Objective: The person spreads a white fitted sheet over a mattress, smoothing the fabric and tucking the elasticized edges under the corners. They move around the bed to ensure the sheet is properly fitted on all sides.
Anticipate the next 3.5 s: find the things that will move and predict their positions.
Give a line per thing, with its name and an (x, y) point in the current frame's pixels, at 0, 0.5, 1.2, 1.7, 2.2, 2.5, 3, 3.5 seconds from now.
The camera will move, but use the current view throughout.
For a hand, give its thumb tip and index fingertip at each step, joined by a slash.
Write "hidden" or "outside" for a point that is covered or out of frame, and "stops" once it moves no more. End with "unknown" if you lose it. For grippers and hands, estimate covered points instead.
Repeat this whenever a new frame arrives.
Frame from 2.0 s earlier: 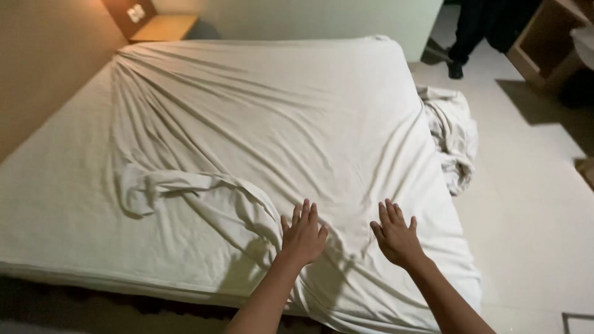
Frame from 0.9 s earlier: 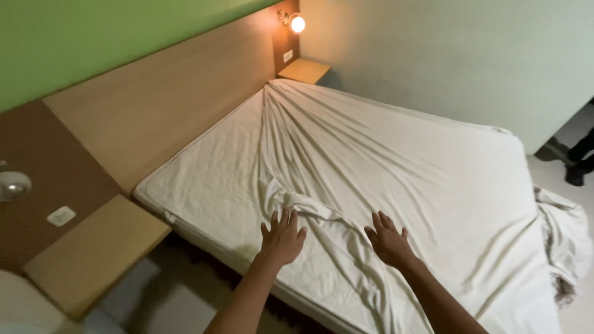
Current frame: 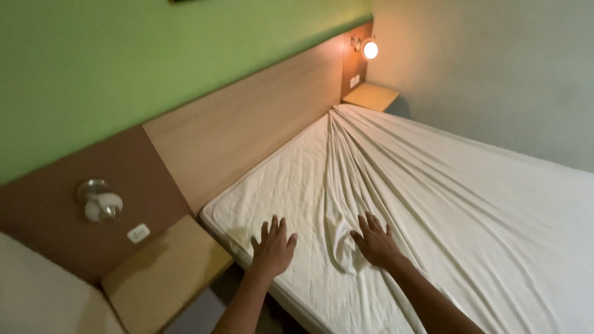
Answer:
left hand: (295, 235)/(282, 219) (289, 197)/(279, 186) (325, 174)/(325, 163) (319, 174)/(326, 164) (321, 174)/(329, 165) (324, 175)/(331, 167) (344, 197)/(349, 186) (350, 198)/(356, 188)
right hand: (352, 233)/(361, 215) (341, 200)/(349, 187) (364, 192)/(379, 186) (347, 199)/(369, 198) (342, 200)/(364, 199) (353, 202)/(374, 201) (362, 211)/(380, 209) (358, 207)/(376, 206)

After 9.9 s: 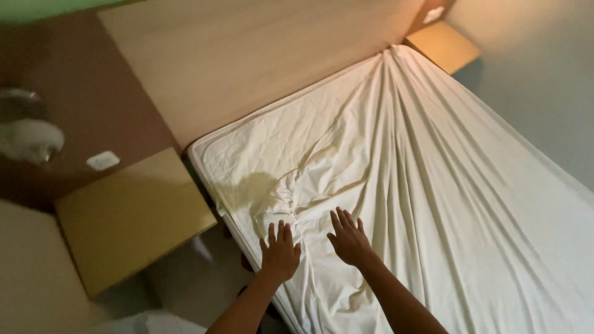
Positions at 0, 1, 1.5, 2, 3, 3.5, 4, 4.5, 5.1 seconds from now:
white fitted sheet: (427, 209) (427, 209) (381, 179) (384, 183) (337, 160) (307, 140) (283, 117) (259, 113) (261, 112)
left hand: (298, 248)/(285, 227) (328, 263)/(314, 251) (308, 260)/(284, 249) (325, 252)/(302, 246) (252, 222)/(235, 216) (236, 196)/(217, 187) (220, 168)/(203, 162) (209, 153)/(198, 149) (217, 141)/(210, 139)
right hand: (329, 238)/(334, 213) (322, 227)/(306, 213) (306, 229)/(291, 216) (297, 222)/(294, 220) (253, 193)/(244, 186) (229, 175)/(223, 170) (211, 154)/(203, 148) (206, 141)/(203, 137) (206, 143)/(208, 139)

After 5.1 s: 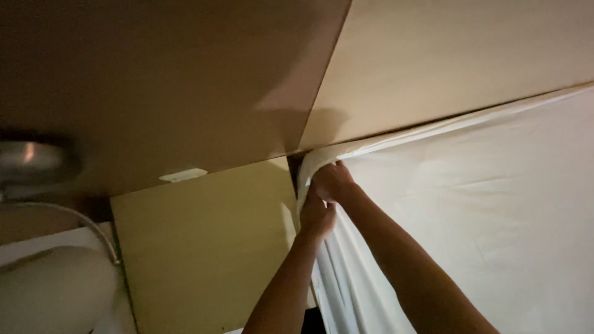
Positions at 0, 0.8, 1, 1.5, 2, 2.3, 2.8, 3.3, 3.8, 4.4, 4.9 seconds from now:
white fitted sheet: (473, 218) (467, 213) (467, 215) (442, 204) (444, 210) (445, 205) (449, 213) (453, 214) (456, 219) (457, 221) (458, 215)
left hand: (334, 195)/(320, 181) (310, 184)/(306, 182) (305, 177)/(305, 177) (305, 186)/(300, 180) (302, 193)/(290, 188) (290, 188)/(291, 184) (315, 216)/(303, 200) (331, 211)/(314, 189) (317, 195)/(302, 177) (335, 206)/(320, 185) (327, 192)/(304, 177)
right hand: (316, 191)/(317, 180) (301, 180)/(303, 176) (314, 182)/(311, 179) (292, 176)/(291, 172) (291, 173)/(292, 161) (286, 180)/(288, 176) (303, 189)/(301, 185) (325, 197)/(320, 177) (314, 188)/(314, 177) (333, 190)/(329, 174) (333, 185)/(335, 169)

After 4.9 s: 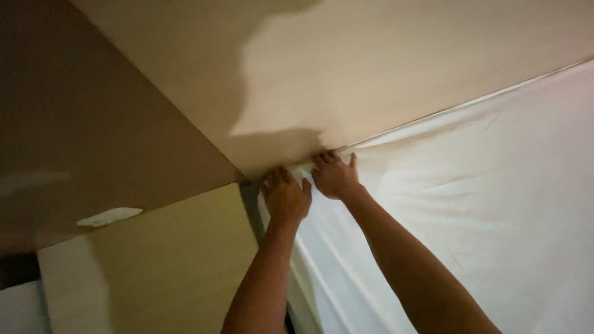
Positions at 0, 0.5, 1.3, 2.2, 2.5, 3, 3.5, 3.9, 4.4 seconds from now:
white fitted sheet: (459, 204) (477, 208) outside stops
left hand: (307, 181)/(281, 164) (314, 199)/(285, 177) outside/(411, 269) outside outside outside outside outside outside
right hand: (315, 172)/(317, 155) (323, 188)/(325, 163) outside/(506, 279) outside outside outside outside outside outside

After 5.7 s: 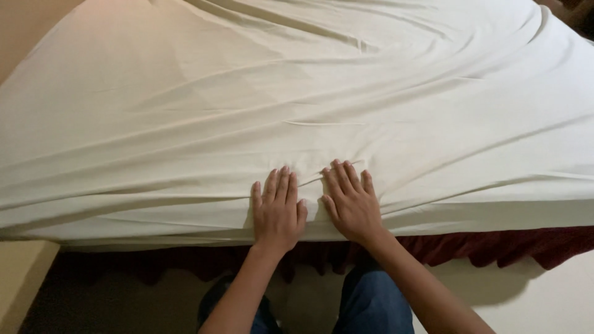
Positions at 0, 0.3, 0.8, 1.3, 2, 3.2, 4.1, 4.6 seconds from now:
left hand: (303, 200)/(292, 173) (303, 213)/(289, 182) (304, 243)/(292, 210) (286, 240)/(292, 219) (283, 235)/(292, 215) (307, 212)/(288, 171) (277, 231)/(268, 193) (296, 223)/(300, 171)
right hand: (325, 196)/(328, 167) (319, 208)/(324, 177) (315, 230)/(323, 196) (329, 231)/(317, 212) (332, 246)/(322, 222) (308, 224)/(314, 168) (305, 227)/(310, 179) (322, 222)/(328, 169)

